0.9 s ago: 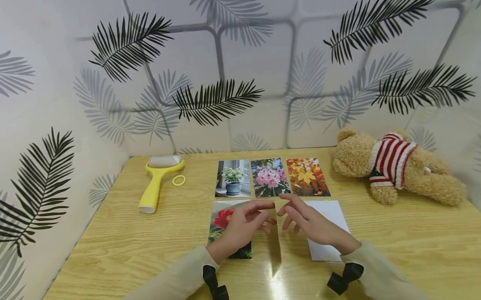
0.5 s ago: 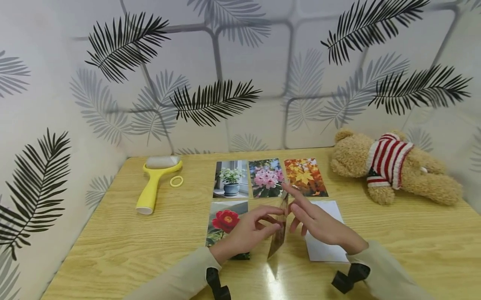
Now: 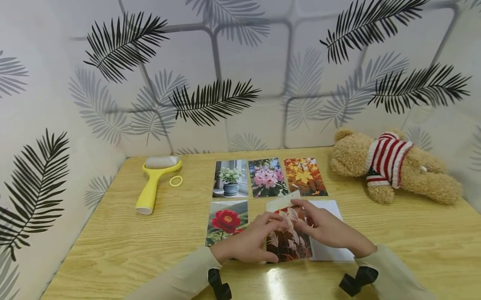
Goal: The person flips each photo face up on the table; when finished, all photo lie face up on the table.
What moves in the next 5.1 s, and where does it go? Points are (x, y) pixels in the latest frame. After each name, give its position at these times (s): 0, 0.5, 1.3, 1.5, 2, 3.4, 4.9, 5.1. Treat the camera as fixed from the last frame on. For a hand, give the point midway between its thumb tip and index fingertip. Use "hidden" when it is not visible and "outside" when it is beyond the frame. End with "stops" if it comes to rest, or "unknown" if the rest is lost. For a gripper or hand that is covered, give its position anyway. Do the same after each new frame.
photo of orange and white reeds: (288, 227) (285, 232) (277, 231) stops
photo of car in red desert: (325, 230) (325, 230) (325, 230) (325, 230) (325, 230) (329, 228) (323, 216) (321, 217)
left hand: (283, 235) (274, 239) (269, 237) (268, 237) (275, 232) (314, 238) (303, 195) (306, 196)
right hand: (288, 206) (285, 213) (280, 216) (284, 212) (319, 207) (328, 204) (323, 204) (318, 204)

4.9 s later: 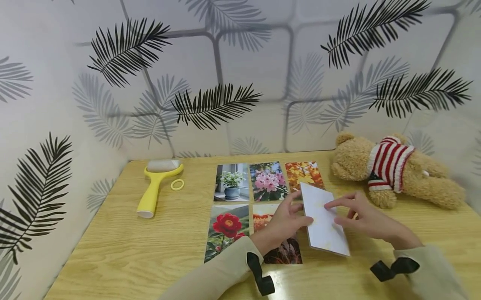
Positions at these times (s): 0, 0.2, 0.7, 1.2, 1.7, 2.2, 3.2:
photo of car in red desert: (325, 220) (322, 221) (327, 230) (332, 230) (340, 241) (330, 239) (323, 234)
left hand: (304, 199) (307, 199) (319, 208) (323, 231) (323, 243) (315, 240) (311, 235)
right hand: (325, 208) (320, 208) (322, 198) (327, 208) (338, 225) (329, 223) (323, 222)

